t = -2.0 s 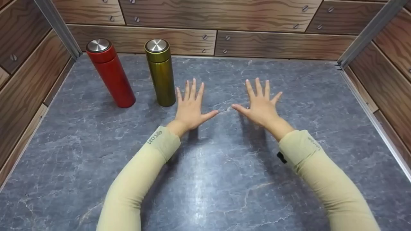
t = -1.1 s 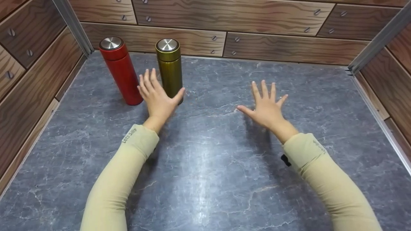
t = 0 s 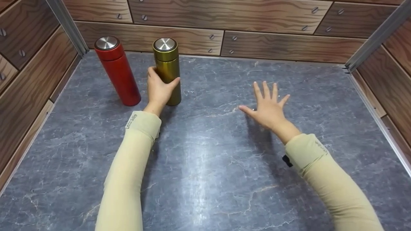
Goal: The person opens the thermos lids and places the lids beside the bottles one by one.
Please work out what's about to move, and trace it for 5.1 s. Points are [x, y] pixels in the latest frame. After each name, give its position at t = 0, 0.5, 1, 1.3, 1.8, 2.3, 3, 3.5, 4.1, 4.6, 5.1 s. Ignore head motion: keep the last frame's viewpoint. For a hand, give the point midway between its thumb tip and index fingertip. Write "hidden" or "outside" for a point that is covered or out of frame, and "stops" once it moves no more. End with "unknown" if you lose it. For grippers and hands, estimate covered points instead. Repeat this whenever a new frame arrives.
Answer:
gold thermos bottle: [170, 78] [173, 79] [192, 83] [206, 87] [220, 90] [226, 92] [226, 93] [227, 96] stops
gold thermos lid: [166, 49] [170, 49] [199, 52] [219, 57] [238, 64] [247, 68] [249, 70] stops
left hand: [176, 77] [179, 78] [199, 83] [213, 86] [226, 91] [231, 94] [233, 95] [235, 99] stops

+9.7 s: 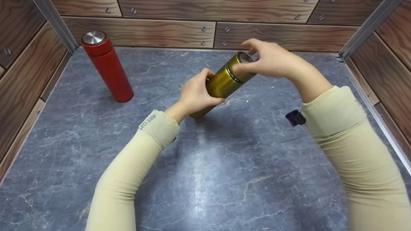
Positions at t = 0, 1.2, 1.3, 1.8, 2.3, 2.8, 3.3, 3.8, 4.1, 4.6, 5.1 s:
gold thermos bottle: [216, 89] [214, 88] [212, 86] [206, 81] [205, 80] [205, 79] [206, 77] [207, 72] [208, 64] [221, 58] [231, 60]
gold thermos lid: [243, 66] [249, 60] [252, 58] [261, 81] [246, 103] [241, 110] stops
left hand: [226, 93] [224, 91] [222, 90] [215, 84] [214, 82] [214, 82] [214, 80] [214, 75] [216, 67] [228, 60] [237, 62]
right hand: [243, 63] [251, 65] [255, 62] [261, 87] [250, 107] [246, 114] [247, 116] [256, 108] [263, 105] [273, 102] [276, 104]

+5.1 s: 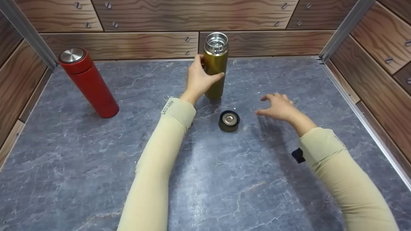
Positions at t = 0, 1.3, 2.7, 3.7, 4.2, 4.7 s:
left hand: [221, 71] [222, 74] [189, 87] [169, 94] [135, 105] [103, 99]
right hand: [263, 109] [262, 109] [228, 98] [207, 96] [204, 97] [206, 99]

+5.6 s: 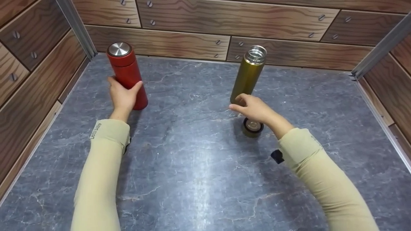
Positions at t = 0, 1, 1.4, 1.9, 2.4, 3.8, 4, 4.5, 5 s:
red thermos bottle: [130, 83] [164, 84] [177, 87] [193, 90] [206, 93] [218, 101] [218, 100] [217, 99] [215, 98]
red thermos lid: [121, 54] [166, 53] [184, 55] [204, 59] [226, 66] [246, 75] stops
left hand: [138, 82] [173, 84] [185, 87] [200, 91] [214, 94] [228, 102] [228, 102] stops
right hand: [238, 107] [242, 107] [247, 106] [252, 104] [256, 96] [245, 75] stops

